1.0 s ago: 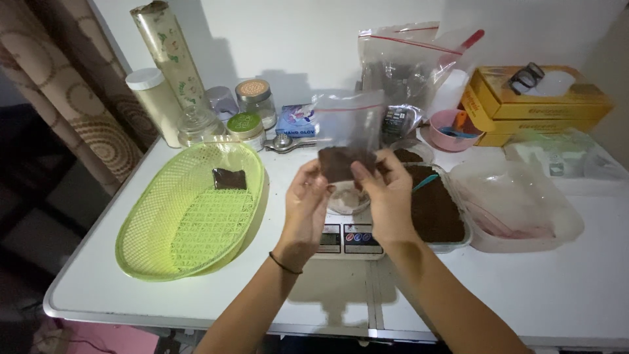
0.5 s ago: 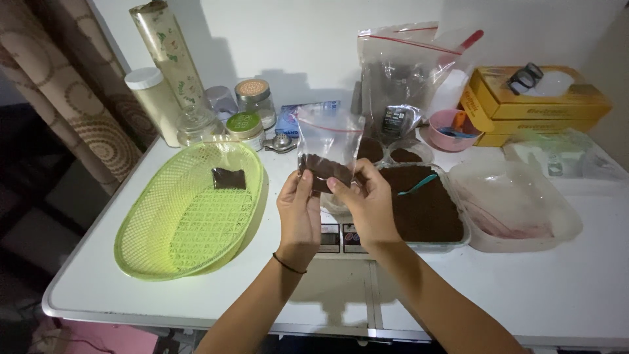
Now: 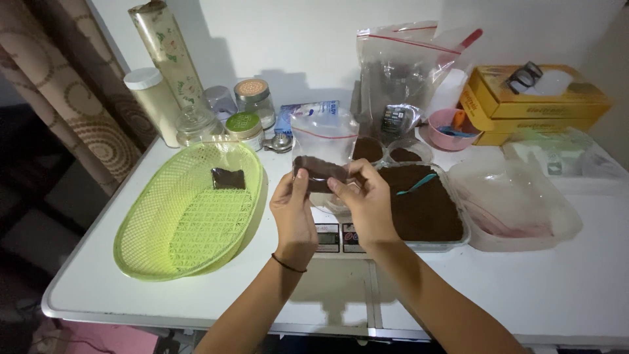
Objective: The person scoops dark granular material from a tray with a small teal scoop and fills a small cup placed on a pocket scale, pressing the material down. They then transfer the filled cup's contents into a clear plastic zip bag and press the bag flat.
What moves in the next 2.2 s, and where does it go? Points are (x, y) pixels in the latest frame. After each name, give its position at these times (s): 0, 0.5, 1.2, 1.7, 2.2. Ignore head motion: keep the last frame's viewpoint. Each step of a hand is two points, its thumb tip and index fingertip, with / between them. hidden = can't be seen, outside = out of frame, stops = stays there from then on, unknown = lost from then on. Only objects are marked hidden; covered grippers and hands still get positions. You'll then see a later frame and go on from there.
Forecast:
small clear zip bag of dark granules: (323, 155) (326, 157) (329, 161) (319, 150) (341, 133)
left hand: (301, 172)/(307, 169) (305, 170)/(303, 180) (317, 175)/(316, 168) (333, 182)/(321, 172) (304, 174)/(310, 159)
right hand: (331, 180)/(339, 178) (332, 179)/(340, 177) (339, 175)/(340, 172) (342, 169)/(345, 161) (352, 163)/(358, 158)

